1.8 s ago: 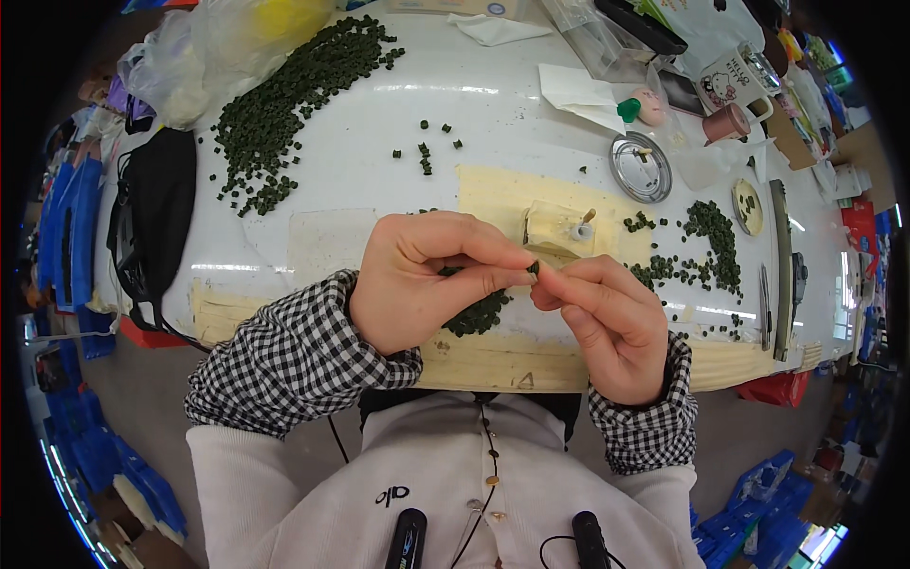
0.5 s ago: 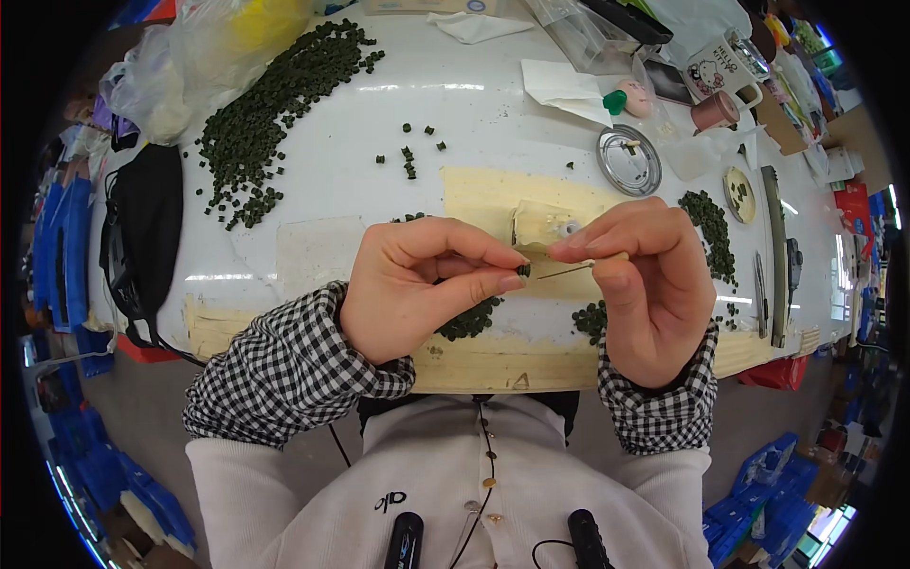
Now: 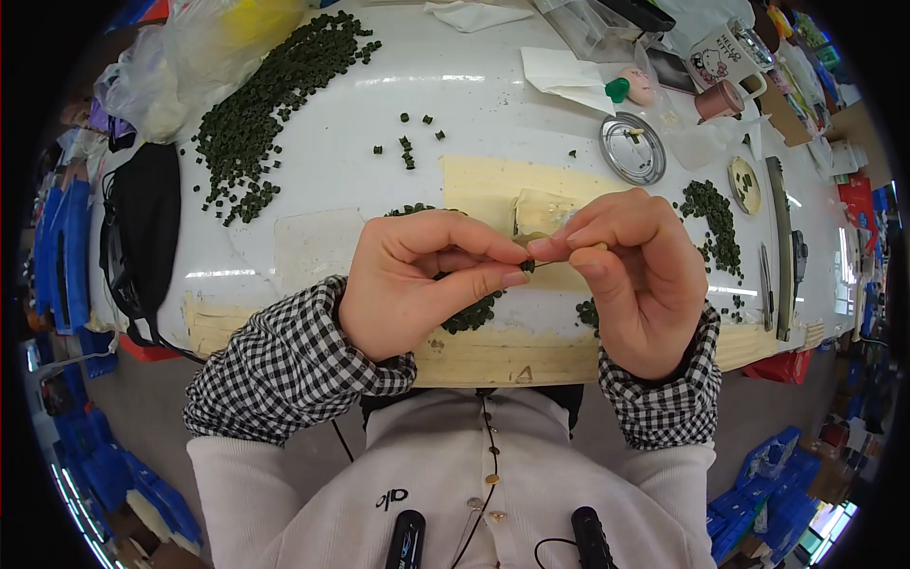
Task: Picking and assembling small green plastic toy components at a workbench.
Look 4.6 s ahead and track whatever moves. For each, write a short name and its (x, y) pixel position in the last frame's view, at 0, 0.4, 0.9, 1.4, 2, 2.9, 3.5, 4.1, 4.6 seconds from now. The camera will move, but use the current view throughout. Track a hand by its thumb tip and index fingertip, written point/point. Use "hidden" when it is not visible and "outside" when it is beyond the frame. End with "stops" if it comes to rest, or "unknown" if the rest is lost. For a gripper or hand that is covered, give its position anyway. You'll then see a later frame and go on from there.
thin glue needle with tan handle: (576, 255) (602, 208) (579, 206) stops
small green plastic wheel assembly: (528, 265) (525, 264) (522, 253) (522, 257) (523, 255) (436, 165) (407, 147) stops
left hand: (500, 282)/(514, 256) (498, 281)/(511, 254) (494, 272)/(508, 244) (490, 272)/(510, 250) (495, 274)/(510, 246) (423, 166)/(433, 150) (488, 305)/(490, 295) (501, 267)/(516, 250) (494, 261)/(513, 241)
right hand: (569, 253)/(575, 239) (605, 201)/(620, 203) (572, 288)/(565, 242) (548, 301)/(527, 257) (549, 298)/(532, 256) (613, 293)/(618, 280) (589, 302)/(589, 284) (584, 293)/(591, 281) (551, 267)/(556, 251)

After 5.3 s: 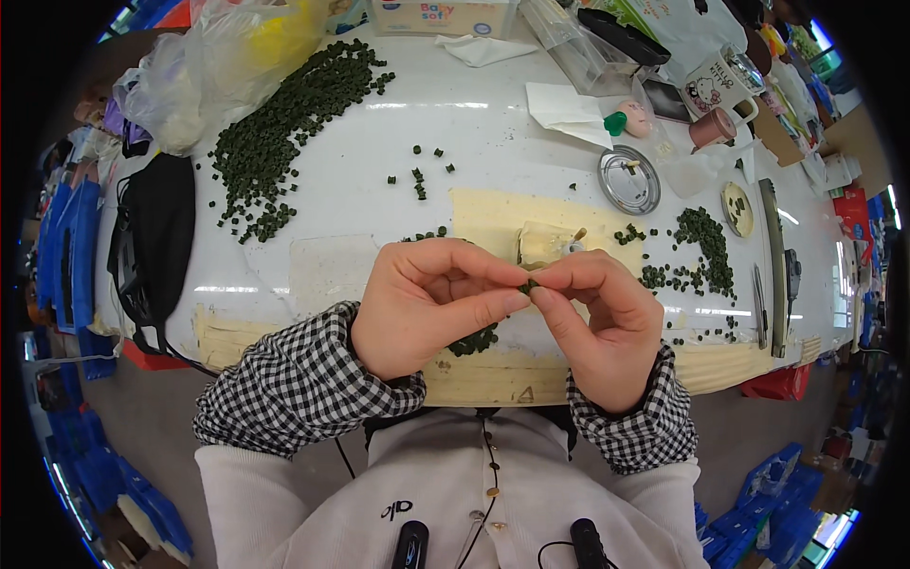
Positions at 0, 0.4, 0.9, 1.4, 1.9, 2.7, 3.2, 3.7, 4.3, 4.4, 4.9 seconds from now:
thin glue needle with tan handle: (577, 238) (577, 238) (577, 238) (577, 238) (577, 238) (633, 240) (573, 280) (605, 242) (574, 239) stops
small green plastic wheel: (523, 289) (517, 278) (513, 269) (514, 273) (516, 270) (518, 274) (527, 289) (527, 288) (518, 272) stops
tiny green plastic cap: (532, 284) (524, 276) (520, 267) (522, 270) (524, 267) (524, 272) (532, 288) (531, 287) (524, 270) stops
left hand: (506, 303)/(517, 279) (500, 295)/(511, 271) (496, 286)/(504, 257) (495, 288)/(511, 263) (497, 287)/(511, 260) (498, 290)/(513, 265) (500, 303)/(521, 280) (498, 302)/(518, 279) (497, 289)/(511, 267) stops
right hand: (540, 300)/(541, 279) (539, 305)/(533, 277) (536, 305)/(523, 266) (536, 307)/(523, 270) (539, 304)/(527, 267) (629, 247)/(641, 236) (581, 275)/(578, 259) (614, 236)/(618, 232) (555, 304)/(550, 263) (544, 310)/(535, 268) (537, 311)/(528, 274)

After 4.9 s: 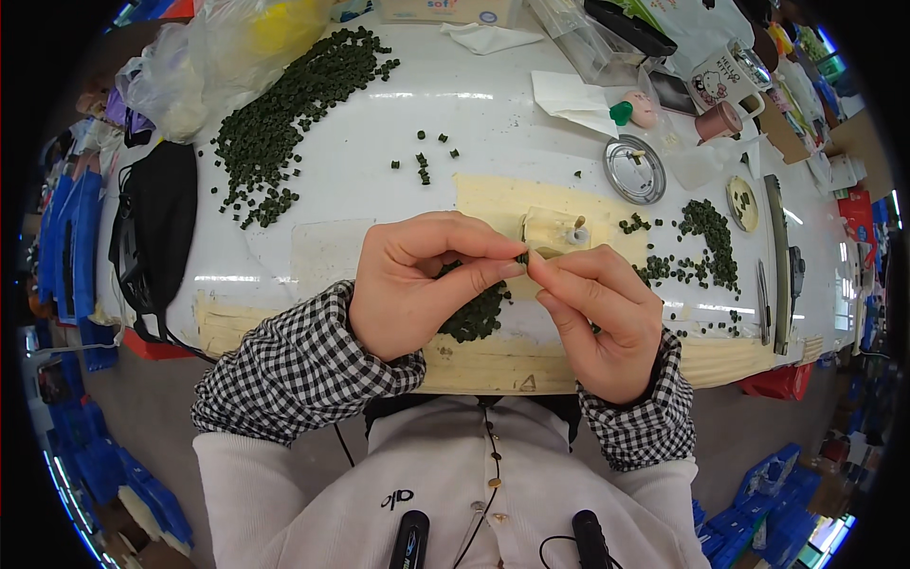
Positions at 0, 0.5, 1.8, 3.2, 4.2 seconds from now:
small green plastic wheel: (520, 257) (446, 176) (433, 155) stops
tiny green plastic cap: (526, 257) (449, 175) hidden hidden hidden
tiny green plastic cap: hidden hidden (552, 278) (549, 276) (533, 268)
left hand: (499, 275)/(519, 250) (434, 182)/(441, 168) (510, 260)/(531, 252) (515, 288)/(526, 265) (512, 274)/(514, 263)
right hand: (541, 298)/(532, 259) (588, 300)/(591, 285) (562, 289)/(556, 268) (555, 289)/(552, 260) (540, 298)/(535, 257)

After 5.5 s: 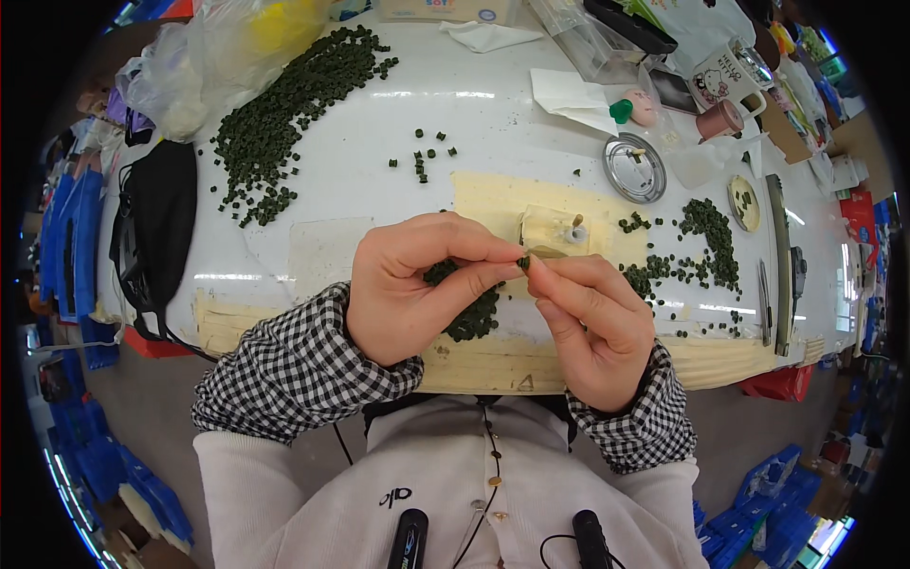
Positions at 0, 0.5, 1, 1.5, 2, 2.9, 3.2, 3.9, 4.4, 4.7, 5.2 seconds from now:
thin glue needle with tan handle: (577, 223) (577, 223) (579, 218) (570, 262) (603, 225) (575, 224) stops
small green plastic wheel: (522, 263) (518, 254) (519, 258) (527, 271) (528, 271) (524, 265) (519, 255) (432, 173) stops
left hand: (493, 275)/(511, 257) (492, 269)/(509, 253) (498, 269)/(514, 249) (501, 281)/(516, 264) (496, 281)/(515, 265) (499, 275)/(517, 258) (489, 258)/(504, 243) (489, 334)/(493, 319) (515, 311)/(514, 299) (507, 265)/(517, 262) (507, 273)/(525, 258)
right hand: (540, 303)/(528, 263) (562, 285)/(568, 239) (598, 228)/(609, 212) (576, 259)/(575, 240) (612, 220)/(618, 215) (548, 306)/(538, 263) (554, 303)/(551, 261) (582, 316)/(587, 305) (579, 312)/(588, 303) (553, 299)/(557, 279) (552, 296)/(553, 268)

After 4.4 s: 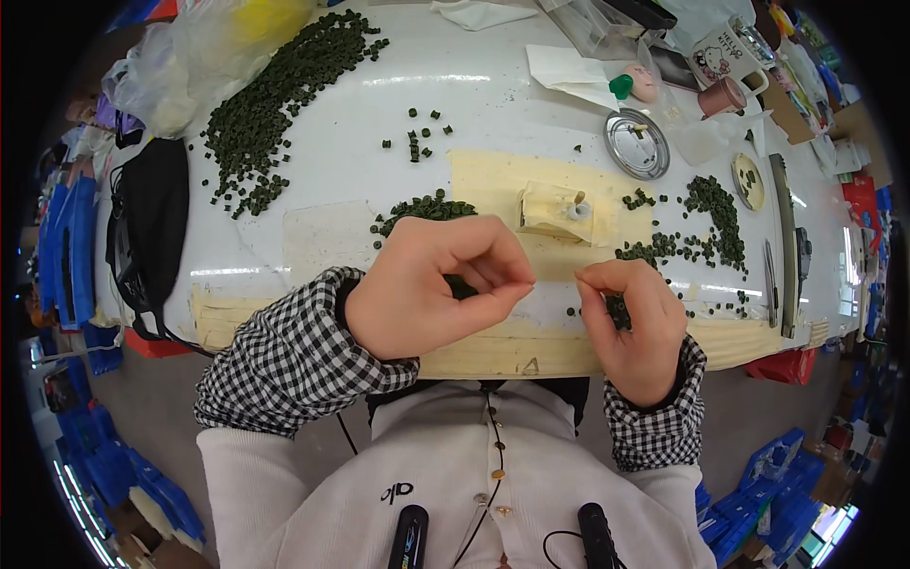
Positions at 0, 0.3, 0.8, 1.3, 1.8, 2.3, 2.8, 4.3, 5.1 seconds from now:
thin glue needle with tan handle: (579, 199) (579, 199) (579, 199) (579, 199) (579, 199) (579, 199) (579, 199) (577, 196) (578, 242)
tiny green plastic cap: hidden hidden (557, 257) (548, 256) (544, 256) (531, 244) (533, 242) (532, 235) (536, 250)
left hand: (517, 292)/(516, 280) (507, 245)/(517, 241) (507, 252)/(526, 237) (515, 258)/(528, 249) (514, 255)/(524, 247) (503, 250)/(519, 234) (500, 254)/(518, 231) (498, 250)/(515, 228) (502, 262)/(519, 241)
right hand: (583, 292)/(593, 283) (557, 280)/(561, 258) (556, 276)/(556, 247) (550, 277)/(553, 252) (550, 274)/(551, 251) (542, 286)/(530, 246) (544, 286)/(532, 247) (585, 209)/(598, 190) (586, 238)/(586, 219)

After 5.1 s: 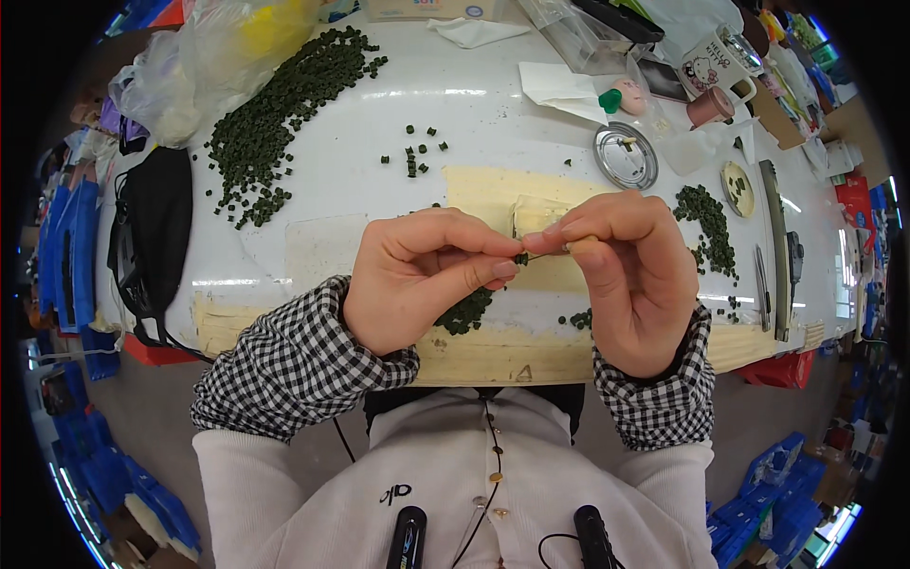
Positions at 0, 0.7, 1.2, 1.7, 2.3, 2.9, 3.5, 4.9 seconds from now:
thin glue needle with tan handle: (563, 250) (572, 206) (566, 212) stops
small green plastic wheel: (520, 259) (518, 256) (517, 254) (515, 256) (517, 257) (517, 258) (485, 200) (434, 166)
tiny green plastic cap: (526, 259) (524, 256) (522, 253) (519, 256) (522, 256) (521, 256) (489, 200) hidden
right hand: (571, 246)/(571, 229) (587, 211)/(597, 196) (542, 291)/(530, 250) (538, 294)/(522, 257) unknown

